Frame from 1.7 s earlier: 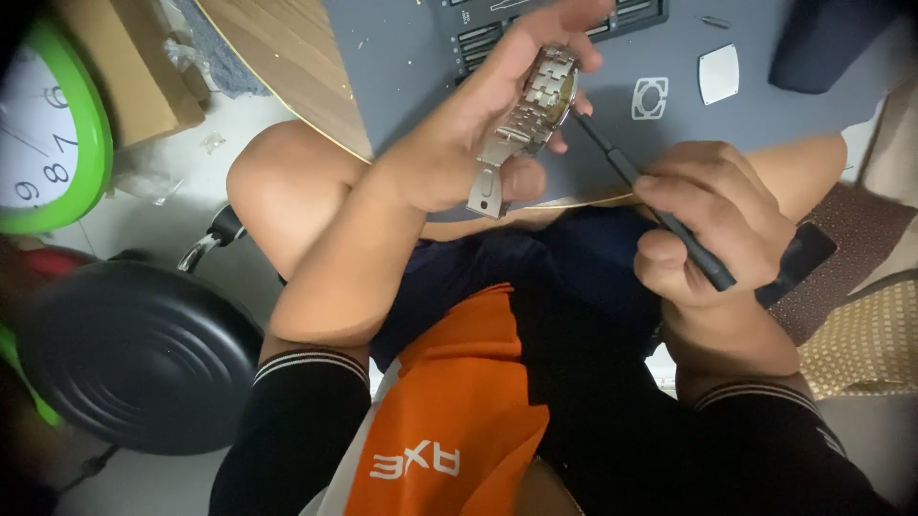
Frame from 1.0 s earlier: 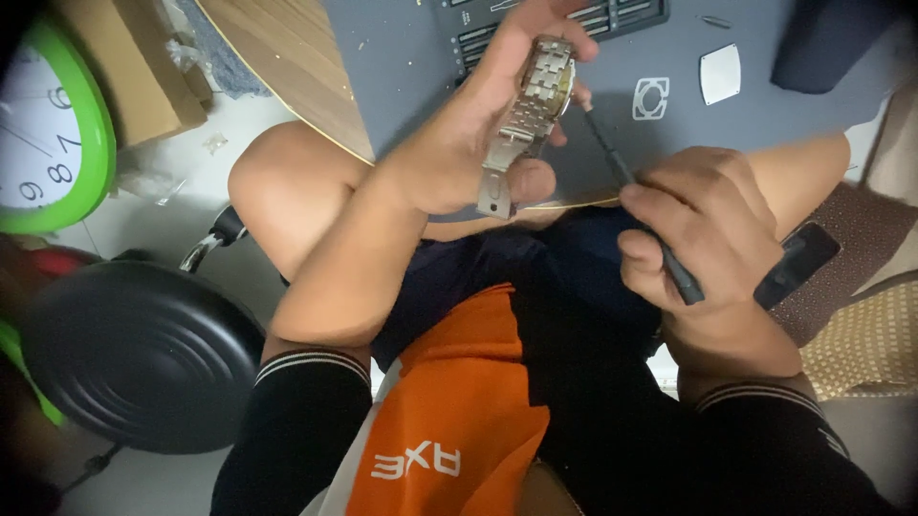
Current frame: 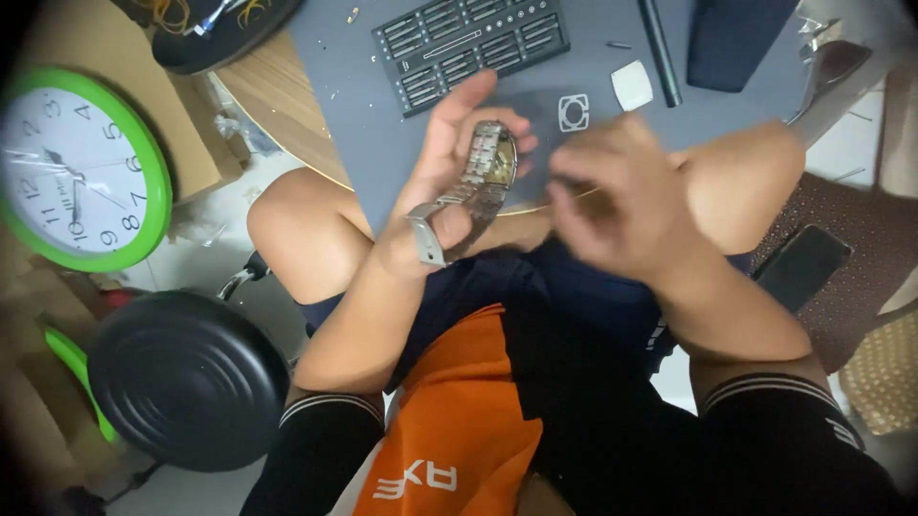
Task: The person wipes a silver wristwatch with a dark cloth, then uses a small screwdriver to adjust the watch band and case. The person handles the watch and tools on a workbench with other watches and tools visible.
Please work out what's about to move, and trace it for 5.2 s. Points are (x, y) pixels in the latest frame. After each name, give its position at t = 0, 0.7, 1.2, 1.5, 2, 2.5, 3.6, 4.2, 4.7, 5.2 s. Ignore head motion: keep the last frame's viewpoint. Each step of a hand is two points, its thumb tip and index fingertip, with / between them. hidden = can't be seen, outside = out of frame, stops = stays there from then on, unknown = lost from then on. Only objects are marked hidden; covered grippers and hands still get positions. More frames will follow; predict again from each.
silver wristwatch: (485, 172) (464, 158) (440, 15) (434, 45) (441, 56) outside outside (473, 7) outside outside
left hand: (460, 218)/(490, 81) (466, 136)/(505, 65) outside outside outside (442, 5)/outside (492, 75)/outside (500, 77)/outside (493, 69)/outside (466, 20)/outside
right hand: (557, 174)/(559, 153) (495, 196)/(456, 171) (493, 44)/(474, 26) (479, 66)/(482, 54) (496, 53)/(482, 57) outside outside outside outside outside

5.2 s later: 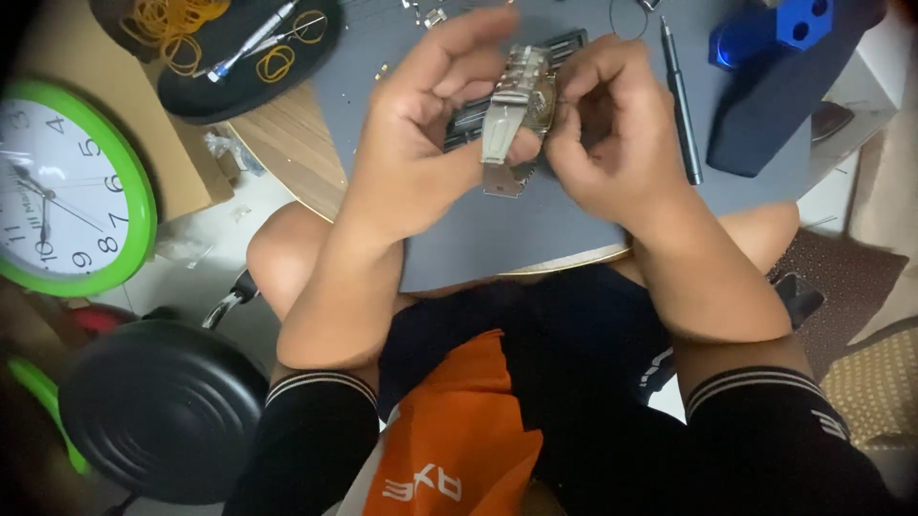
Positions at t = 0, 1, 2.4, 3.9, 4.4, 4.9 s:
silver wristwatch: (519, 107) (530, 107) (547, 124) (604, 149) (564, 151) (487, 123)
left hand: (537, 147)/(510, 19) (541, 163)/outside (564, 182)/(553, 67) (556, 162)/(591, 111) (551, 159)/(592, 111) (496, 113)/(514, 46)
right hand: (566, 104)/(578, 92) (569, 97)/(593, 91) (561, 100)/(560, 40) (618, 140)/(654, 68) (658, 150)/(661, 86) (700, 105)/(714, 65)

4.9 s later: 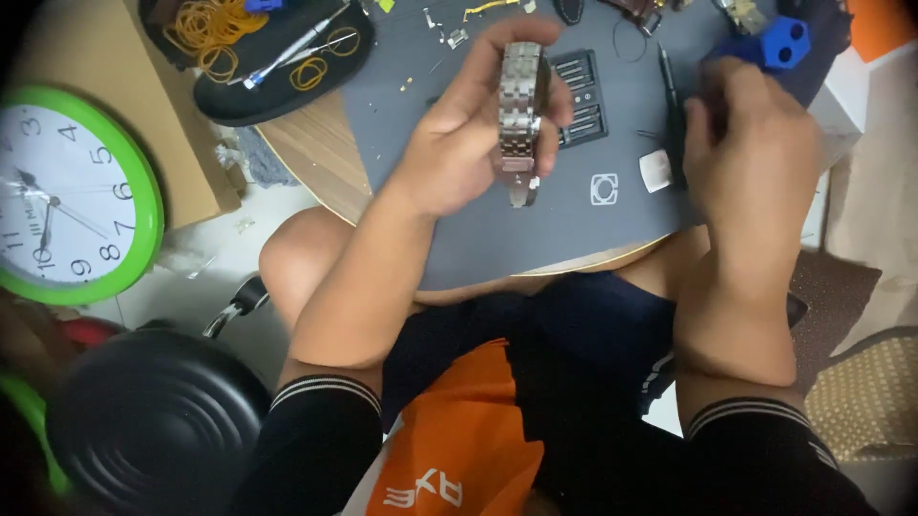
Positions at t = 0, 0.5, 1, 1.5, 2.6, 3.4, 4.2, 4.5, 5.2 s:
silver wristwatch: (522, 107) (510, 106) (516, 93) (524, 94) (533, 96) (540, 92) (546, 97) (544, 98) (555, 100)
dark precision screwdriver: (671, 107) (694, 77) (725, 134) (644, 167) (626, 184) stops
left hand: (531, 98)/(550, 38) (513, 81)/(571, 45) (511, 58)/(570, 63) (523, 66)/(577, 55) (521, 72)/(577, 57) (541, 88)/(574, 39) (550, 91)/(580, 60) stops
right hand: (700, 106)/(712, 70) (699, 112)/(685, 92) (688, 131)/(695, 78) (602, 160)/(590, 129) (585, 167)/(578, 134) (597, 163)/(585, 136) (590, 169)/(585, 149) stops

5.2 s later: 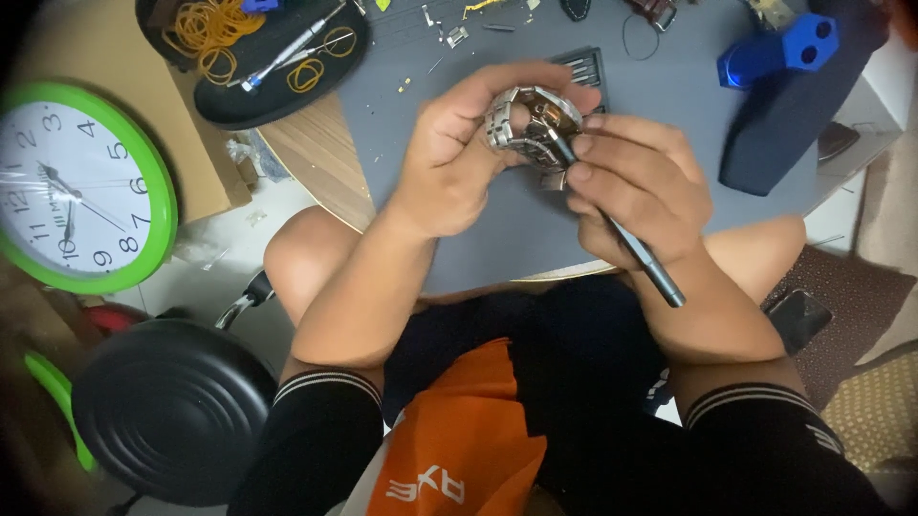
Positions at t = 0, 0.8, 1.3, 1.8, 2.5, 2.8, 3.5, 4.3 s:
silver wristwatch: (534, 126) (530, 125) (532, 123) (531, 121) (535, 119) (534, 121) (532, 116) (500, 93)
dark precision screwdriver: (614, 218) (607, 216) (611, 215) (611, 216) (615, 216) (613, 214) (624, 209) (658, 123)
left hand: (527, 117)/(566, 79) (526, 111)/(564, 80) (525, 111)/(565, 78) (528, 111)/(565, 81) (527, 111)/(567, 71) (527, 114)/(562, 68) (515, 110)/(553, 60) (467, 63)/(496, 40)
right hand: (575, 197)/(575, 172) (568, 197)/(567, 177) (570, 196)/(568, 175) (569, 192)/(569, 175) (584, 195)/(579, 171) (578, 197)/(575, 172) (596, 183)/(593, 164) (685, 98)/(661, 86)

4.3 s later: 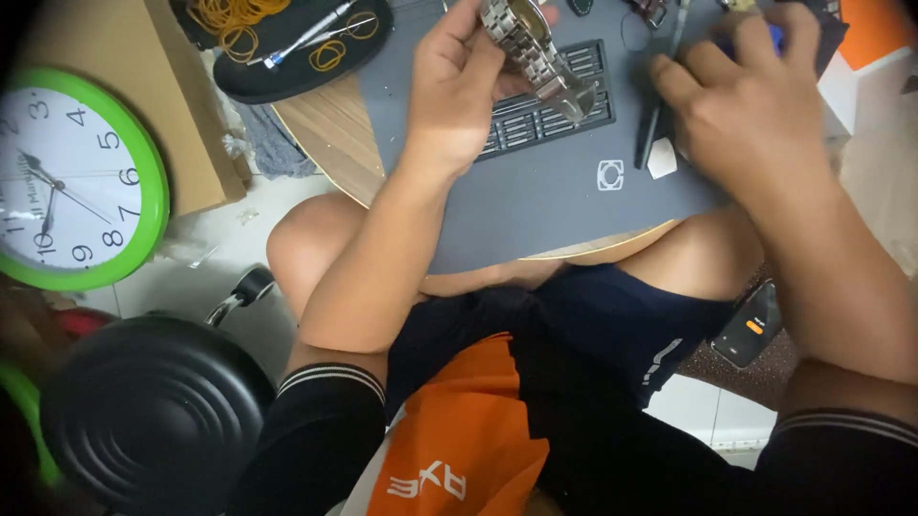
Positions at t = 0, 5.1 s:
dark precision screwdriver: (660, 93) (626, 106)

